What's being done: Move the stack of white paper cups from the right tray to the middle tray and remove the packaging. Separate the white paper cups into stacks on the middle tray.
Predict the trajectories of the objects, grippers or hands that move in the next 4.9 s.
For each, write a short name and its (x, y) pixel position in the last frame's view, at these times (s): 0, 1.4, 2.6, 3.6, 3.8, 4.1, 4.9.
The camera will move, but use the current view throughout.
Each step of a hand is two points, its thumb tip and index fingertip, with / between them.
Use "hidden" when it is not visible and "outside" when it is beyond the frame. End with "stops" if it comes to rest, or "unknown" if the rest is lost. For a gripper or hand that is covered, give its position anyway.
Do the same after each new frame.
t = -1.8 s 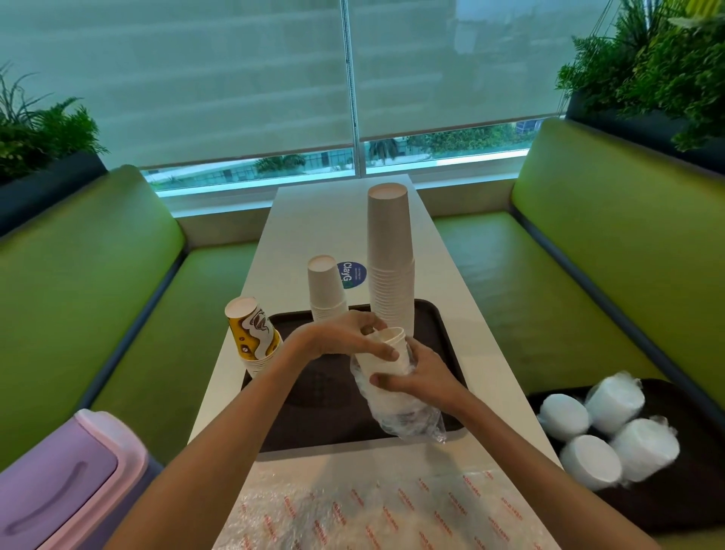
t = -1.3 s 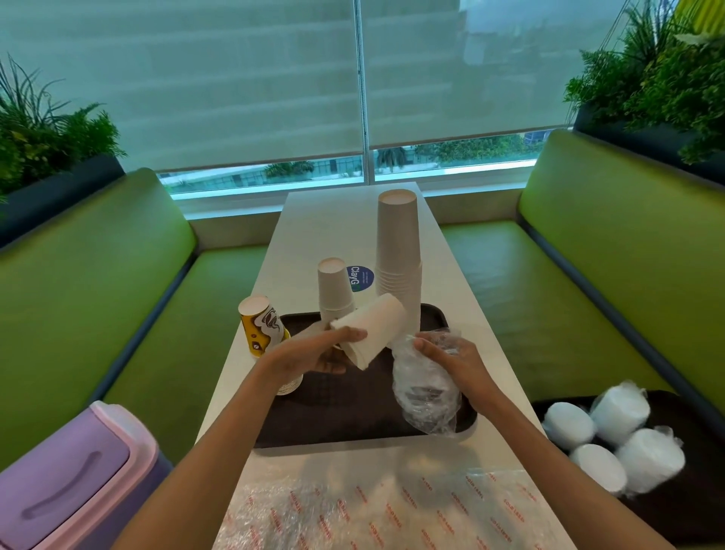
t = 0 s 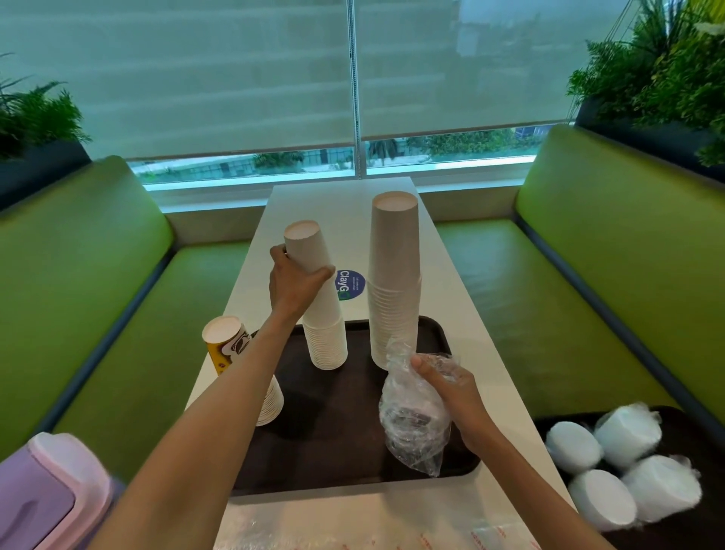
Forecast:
short stack of white paper cups: (310, 261) (319, 295) stops
clear plastic sleeve: (415, 411) (374, 403) (361, 436) (365, 431) (355, 425) (357, 422) (389, 451)
left hand: (332, 266)/(291, 249) (307, 407)/(311, 401) (323, 380)/(319, 416) (304, 388)/(295, 420) (296, 382)/(290, 416) (301, 380)/(293, 414) (355, 380)/(339, 401)
right hand: (411, 359)/(408, 356) (415, 368)/(407, 363) (483, 349)/(467, 346) (509, 314)/(506, 330) (496, 324)/(476, 356) (496, 357)/(499, 389) (361, 418)/(363, 401)

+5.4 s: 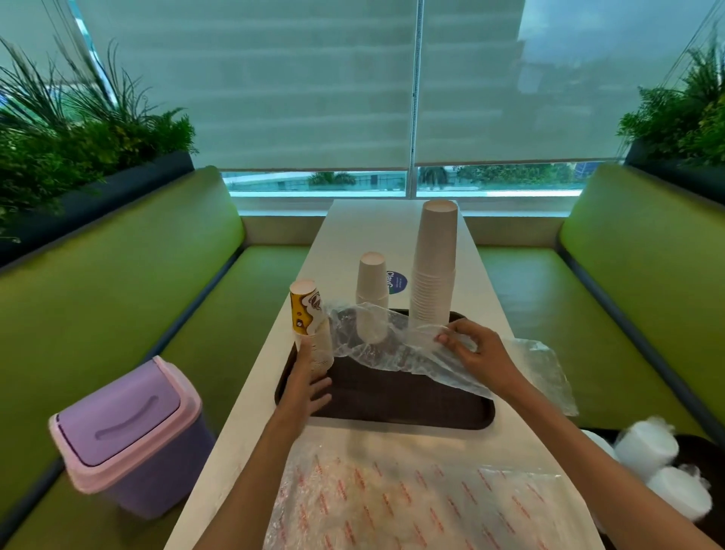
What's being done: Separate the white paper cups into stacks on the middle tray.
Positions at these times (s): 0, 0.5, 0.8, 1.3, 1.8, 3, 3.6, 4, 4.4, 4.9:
clear plastic sleeve: (425, 354) (413, 355) (394, 360) (372, 365) (357, 362) (365, 386) (361, 396) (378, 393) (377, 396) (389, 398)
left hand: (306, 339)/(316, 351) (324, 356)/(323, 353) (291, 358)/(290, 353) (288, 367)/(289, 359) (272, 376)/(267, 375) (259, 353)/(265, 377) (253, 336)/(259, 344) (256, 334)/(264, 346) (250, 341)/(259, 349) (236, 357)/(246, 369)
right hand: (439, 338)/(437, 337) (446, 347)/(444, 352) (445, 356)/(438, 347) (293, 301)/(297, 305) (272, 310)/(290, 322) (273, 318)/(276, 320) (272, 341)/(271, 328) (306, 334)/(311, 347) (346, 344)/(365, 364) (355, 353)/(378, 368)

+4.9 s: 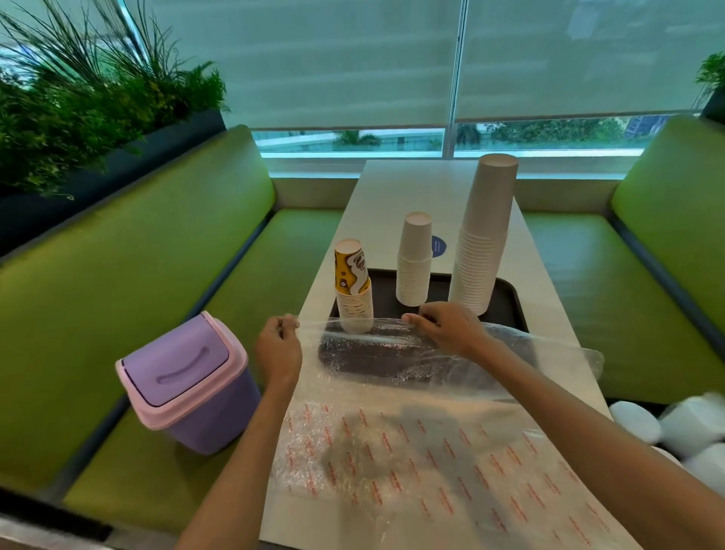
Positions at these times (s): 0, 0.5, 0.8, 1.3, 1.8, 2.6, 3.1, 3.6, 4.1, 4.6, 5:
clear plastic sleeve: (436, 361) (435, 387) (444, 424) (437, 455) (444, 453) (441, 475) stops
left hand: (286, 314)/(296, 326) (294, 368)/(300, 383) (291, 394)/(289, 408) (283, 415)/(282, 424) (283, 415)/(284, 427) (285, 406)/(283, 397) (308, 428)/(308, 399) (306, 427)/(304, 399) (324, 418)/(324, 397) (383, 430)/(371, 403) (405, 426)/(388, 398)
right hand: (403, 315)/(427, 331) (407, 332)/(429, 348) (406, 370)/(425, 376) (424, 384)/(451, 406) (464, 387)/(466, 393) (404, 392)/(402, 381) (323, 433)/(333, 427) (336, 440)/(344, 416) (389, 436)/(401, 418) (435, 445)/(446, 413) (473, 447)/(480, 425)

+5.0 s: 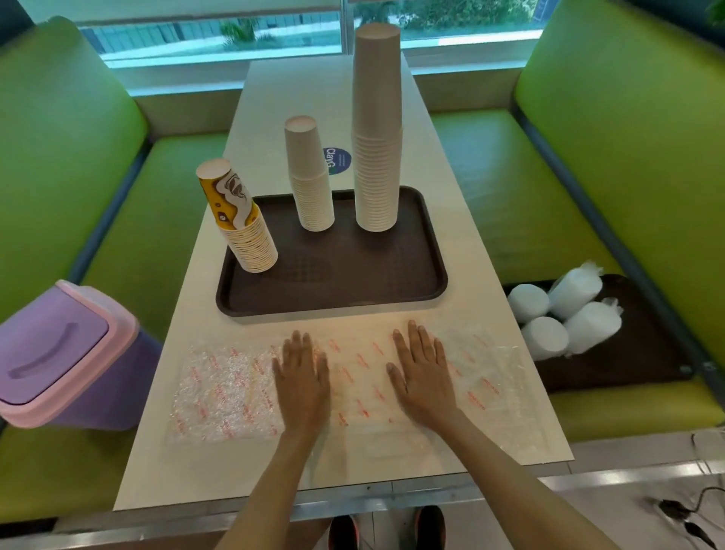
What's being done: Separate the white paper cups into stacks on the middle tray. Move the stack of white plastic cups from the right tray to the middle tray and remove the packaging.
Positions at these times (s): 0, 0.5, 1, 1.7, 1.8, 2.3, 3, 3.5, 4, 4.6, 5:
wrapped stack of white plastic cups: (545, 338) (545, 338) (545, 338) (545, 338) (545, 338) (545, 338) (540, 340) (546, 354) (584, 260) (453, 286) (368, 301)
left hand: (320, 354)/(303, 329) (378, 353)/(364, 328) (420, 354)/(396, 322) (434, 333)/(426, 314) (473, 327)/(471, 312) (577, 303)/(582, 310) (552, 325)/(527, 323) (562, 342)/(527, 341) (612, 264)/(552, 247) (473, 294)/(427, 260) (385, 323)/(350, 272)
right hand: (389, 356)/(398, 334) (447, 350)/(447, 315) (443, 349)/(445, 315) (514, 306)/(507, 304) (546, 304)/(536, 301) (598, 337)/(593, 342) (546, 342)/(551, 344) (554, 352)/(557, 359) (600, 268)/(579, 263) (468, 269)/(446, 256) (356, 267)/(353, 266)

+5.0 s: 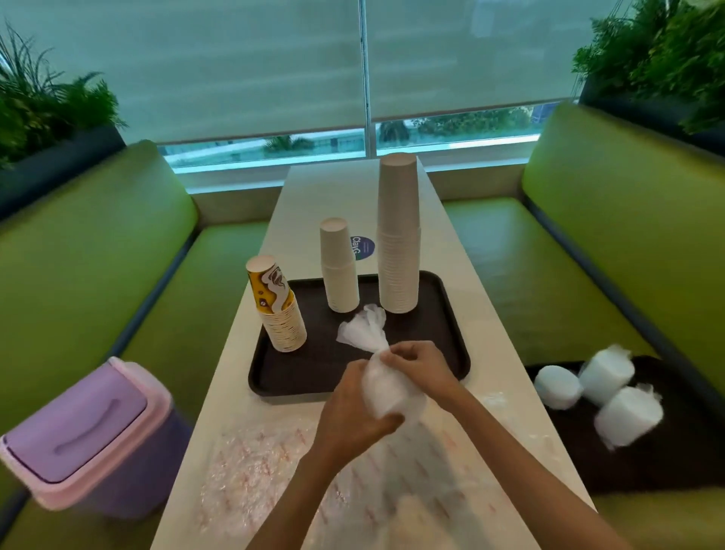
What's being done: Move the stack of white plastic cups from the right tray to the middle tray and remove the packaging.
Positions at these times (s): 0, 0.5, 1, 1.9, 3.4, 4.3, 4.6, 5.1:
wrapped stack of white plastic cups: (391, 386) (381, 381) (368, 373) (380, 347) (374, 331) (400, 345) (399, 328) (394, 324)
left hand: (408, 409)/(374, 357) (399, 409)/(357, 356) (383, 398)/(340, 356) (376, 329)/(352, 331) (373, 335)/(342, 331) (399, 380)/(362, 333) (393, 307)/(371, 304) (391, 323)/(353, 309)
right hand: (379, 352)/(376, 351) (363, 341)/(379, 332) (475, 231)/(478, 244) (408, 307)/(390, 313) (380, 338)/(380, 336) (399, 312)/(409, 312) (380, 319)/(396, 308) (395, 324)/(400, 322)

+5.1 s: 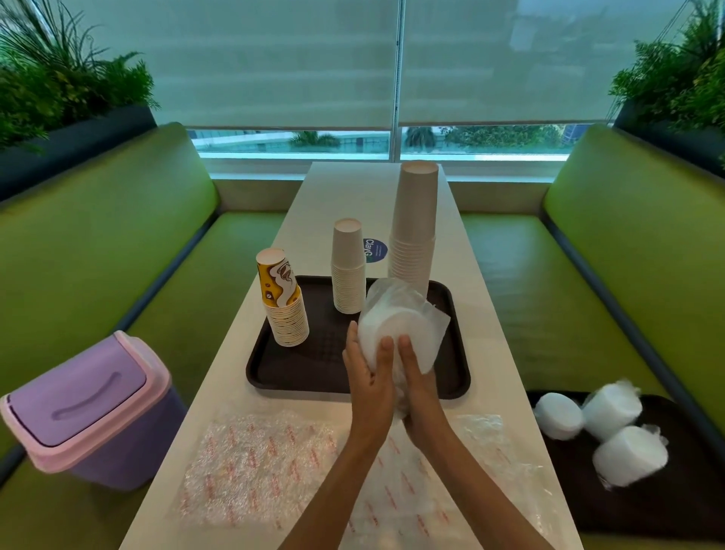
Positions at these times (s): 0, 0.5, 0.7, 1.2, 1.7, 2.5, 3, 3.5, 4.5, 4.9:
wrapped stack of white plastic cups: (398, 335) (399, 348) (400, 333) (401, 339) (384, 327) (392, 342) (400, 348) (412, 362) (425, 383) (439, 381)
left hand: (394, 334)/(358, 314) (401, 325)/(361, 293) (415, 328)/(365, 307) (410, 324)/(366, 292) (386, 321)/(354, 297) (400, 334)/(343, 305) (437, 369)/(366, 319) (429, 398)/(385, 351) (416, 377)/(405, 359) (434, 376)/(429, 341)
right hand: (398, 335)/(403, 332) (403, 349)/(406, 322) (413, 330)/(403, 316) (423, 333)/(404, 320) (395, 360)/(396, 361) (435, 335)/(415, 329) (444, 319)/(394, 325) (439, 333)/(407, 338) (437, 370)/(418, 351) (458, 380)/(430, 351)

